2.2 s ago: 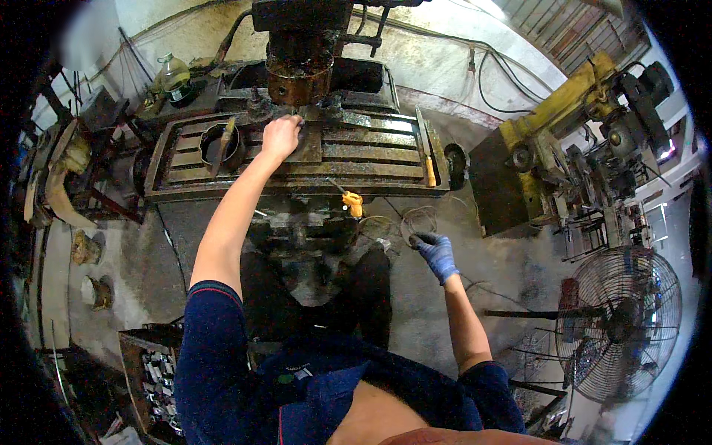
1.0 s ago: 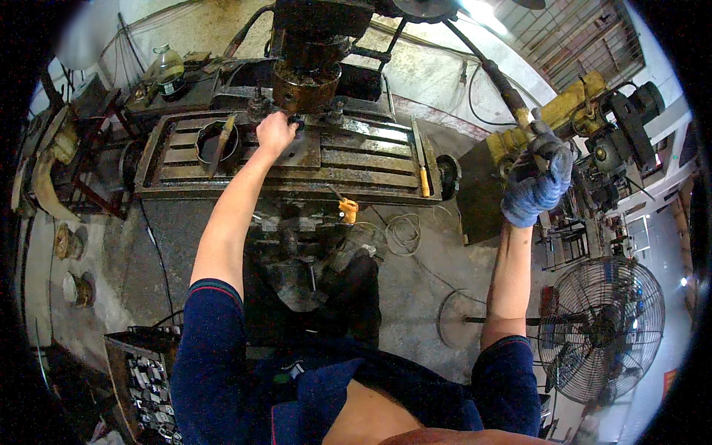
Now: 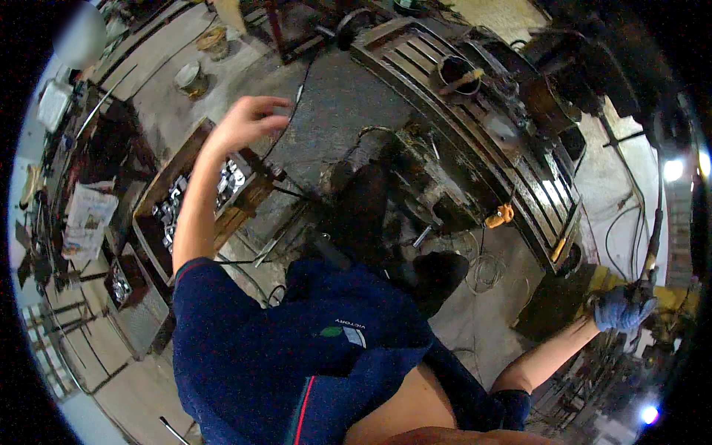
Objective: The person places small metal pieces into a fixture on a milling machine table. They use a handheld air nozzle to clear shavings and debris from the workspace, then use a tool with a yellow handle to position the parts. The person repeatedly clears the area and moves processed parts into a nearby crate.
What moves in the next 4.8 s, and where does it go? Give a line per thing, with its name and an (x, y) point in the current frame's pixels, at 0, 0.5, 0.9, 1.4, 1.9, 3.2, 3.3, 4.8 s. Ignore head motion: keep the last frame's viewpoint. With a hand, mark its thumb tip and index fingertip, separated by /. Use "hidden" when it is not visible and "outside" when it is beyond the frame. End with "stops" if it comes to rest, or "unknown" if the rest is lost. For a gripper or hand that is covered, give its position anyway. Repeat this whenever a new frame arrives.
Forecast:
yellow air blow gun: (501, 216) (501, 216) (501, 216) (501, 216) (501, 216) (513, 215) (526, 226) (522, 208)
long machine feed lever: (650, 265) (642, 257) (637, 269) (650, 264) (664, 268) hidden hidden hidden
small metal block: hidden hidden hidden hidden (276, 90) (360, 119) (362, 121) (504, 127)
left hand: (285, 119)/(288, 106) (219, 153)/(217, 147) (230, 143)/(227, 144) (210, 148)/(200, 146) (269, 84)/(271, 87) (364, 108)/(352, 108) (362, 110)/(351, 110) (500, 127)/(505, 122)
right hand: (644, 282)/(646, 285) (635, 279)/(637, 278) (629, 286)/(632, 280) (652, 302)/(644, 288) (668, 303)/(665, 288) (499, 214)/(511, 213) (507, 218)/(523, 217) (512, 209)/(514, 205)

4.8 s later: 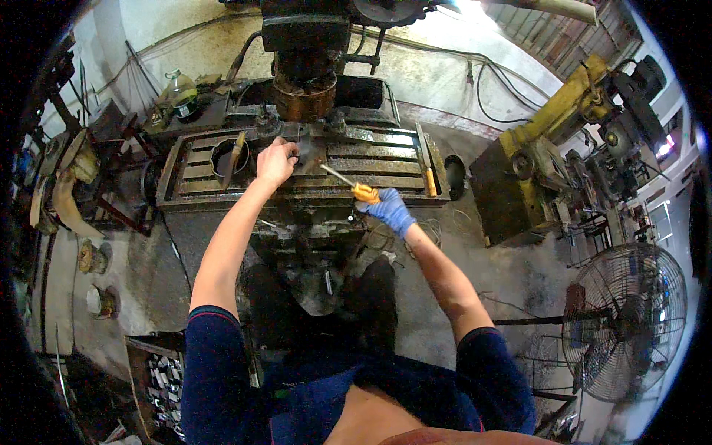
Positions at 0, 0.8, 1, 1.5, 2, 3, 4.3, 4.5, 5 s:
yellow air blow gun: (364, 194) (357, 214) stops
long machine feed lever: (562, 7) (562, 7) (562, 7) (497, 97) (492, 102) (480, 123) (485, 116) (489, 110) (534, 67)
small metal block: (295, 155) (301, 135) (302, 132) (302, 135) (300, 134) hidden hidden hidden hidden
small metal block: hidden hidden hidden hidden hidden hidden hidden (128, 364) (149, 262)
left hand: (292, 158)/(292, 151) (303, 140)/(289, 136) (303, 138)/(287, 136) (303, 140)/(289, 143) (300, 140)/(288, 137) (110, 328)/(108, 326) (149, 354)/(143, 350) (129, 367)/(126, 365) (134, 261)/(142, 259)
right hand: (356, 205)/(357, 198) (445, 173)/(449, 163) (562, 50)/(559, 31) (550, 126)/(529, 116) (531, 125)/(520, 117) (503, 132)/(506, 128) (529, 129)/(514, 120) (531, 123)/(521, 114) (562, 75)/(561, 60)

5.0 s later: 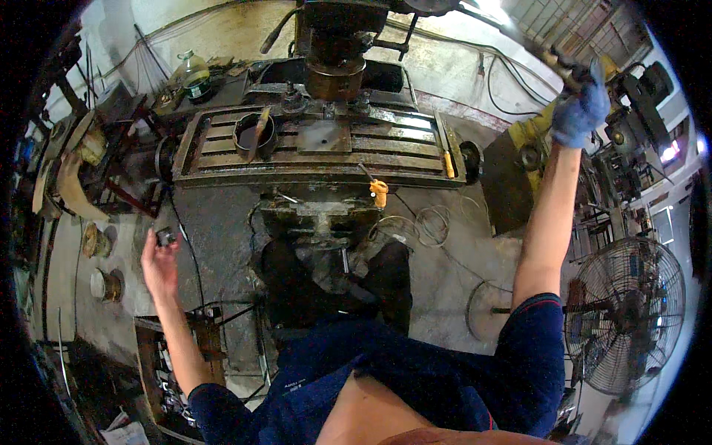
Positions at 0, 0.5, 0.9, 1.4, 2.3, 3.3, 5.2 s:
yellow air blow gun: (378, 191) (378, 191) (369, 189) (362, 170) (382, 194) (377, 191) (377, 191)
long machine feed lever: (558, 65) (574, 22) (574, 22) (574, 22) (574, 22) (574, 22) (522, 82)
small metal block: (166, 237) (219, 214) (216, 203) (233, 216) (307, 168) (322, 118) (321, 113)
left hand: (150, 236)/(158, 233) (206, 210)/(208, 212) (211, 212)/(212, 202) (224, 216)/(229, 210) (307, 165)/(300, 174) (324, 124)/(322, 117) (321, 118)/(308, 121)
right hand: (576, 73)/(577, 60) (418, 190)/(416, 186) (360, 199)/(370, 198) (375, 198)/(384, 196) (384, 217)/(402, 215) (409, 202)/(413, 197) (560, 107)/(547, 99)

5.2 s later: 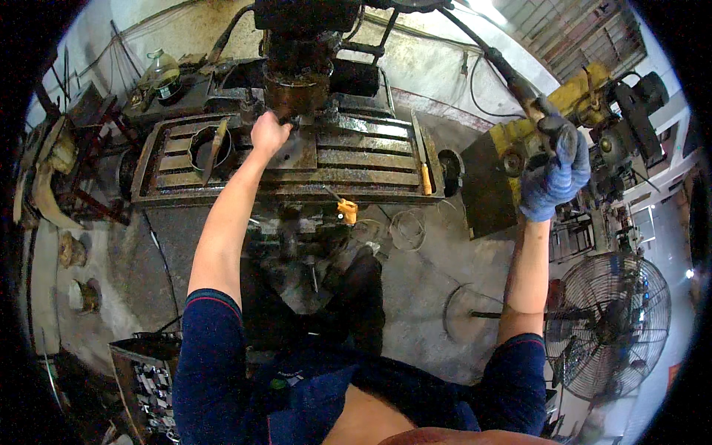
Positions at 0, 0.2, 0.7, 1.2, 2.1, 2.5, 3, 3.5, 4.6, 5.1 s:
long machine feed lever: (537, 113) (525, 117) (523, 115) (524, 115) (505, 124) (495, 129) (504, 129) (526, 117) (594, 44) (594, 44)
wooden-handled oil brush: (214, 150) (214, 150) (219, 143) (251, 139) (280, 132) (283, 143) (280, 141) (277, 139) (222, 133) (212, 146)
left hand: (289, 126)/(274, 130) (292, 126)/(278, 124) (211, 167)/(198, 148) (234, 151)/(237, 145) (262, 142)/(265, 138) (264, 151)/(267, 145) (258, 154)/(262, 147) (256, 152)/(260, 146) (207, 155)/(207, 146) (203, 172)/(193, 157)
right hand: (569, 135)/(553, 123) (548, 143)/(545, 129) (554, 139)/(545, 131) (561, 143)/(544, 129) (535, 150)/(517, 139) (523, 157)/(504, 150) (531, 157)/(514, 144) (559, 143)/(545, 127) (522, 138)/(528, 126) (337, 215)/(340, 213)

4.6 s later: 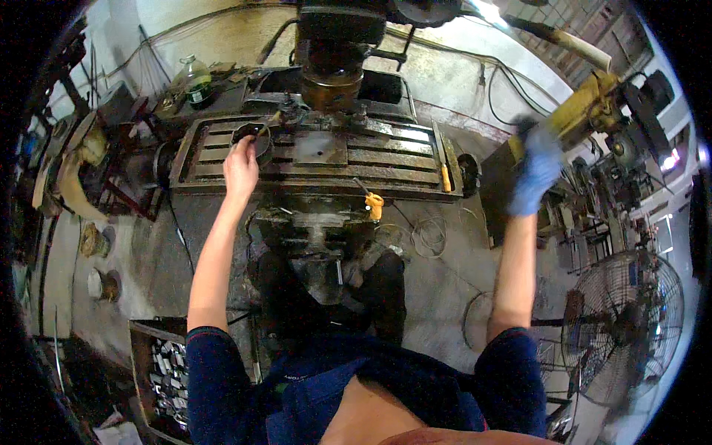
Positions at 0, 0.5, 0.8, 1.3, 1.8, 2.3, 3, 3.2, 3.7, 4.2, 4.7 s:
yellow air blow gun: (374, 206) (376, 201) (391, 198) (351, 147) (337, 259) (306, 284) (322, 270) (318, 273) (322, 276) (314, 280) (330, 274)
wooden-handled oil brush: (264, 128) (253, 140) stops
small metal block: hidden hidden hidden hidden hidden hidden hidden hidden hidden (140, 308) (241, 244)
left hand: (250, 146)/(249, 138) (244, 161)/(235, 147) (199, 197)/(193, 185) (222, 228)/(221, 214) (262, 232)/(269, 226) (237, 266)/(242, 254) (152, 345)/(145, 342) (156, 347)/(152, 347) (159, 340)/(153, 336) (131, 310)/(131, 301) (235, 243)/(243, 231)
right hand: (527, 131)/(532, 122) (364, 212)/(367, 211) (377, 211)/(394, 192) (357, 163)/(361, 162) (348, 279)/(361, 266) (321, 294)/(329, 285) (335, 287)/(339, 276) (330, 290)/(334, 278) (332, 294)/(331, 281) (320, 301)/(323, 283) (337, 291)/(347, 277)

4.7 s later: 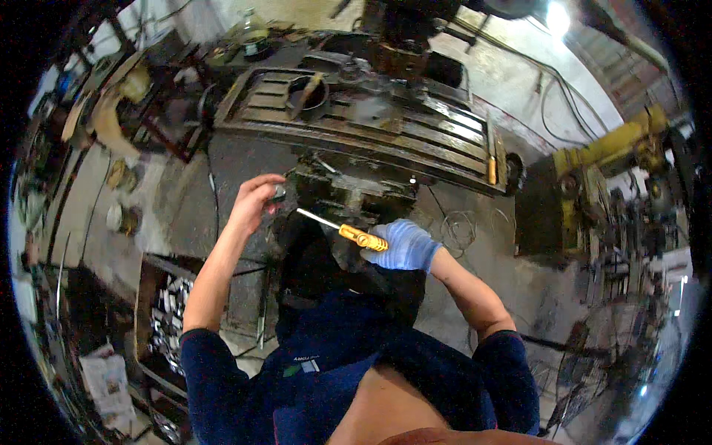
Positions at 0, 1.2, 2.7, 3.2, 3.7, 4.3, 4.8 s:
yellow air blow gun: (363, 238) (418, 180) stops
long machine feed lever: (634, 61) hidden (590, 119) (583, 117) (572, 122) (560, 127) (568, 125)
small metal block: (277, 192) (374, 103) (379, 91) (377, 88) hidden hidden hidden
left hand: (272, 189)/(281, 180) (375, 104)/(375, 99) (382, 95)/(364, 92) (377, 96)/(362, 91) (335, 137)/(332, 135) (185, 188)/(186, 189) (136, 269)/(138, 272)
right hand: (367, 256)/(379, 245) (442, 203)/(448, 200) (609, 145)/(606, 137) (608, 148)/(599, 138) (593, 150)/(582, 149) (582, 153)/(566, 142) (572, 144)/(574, 142)

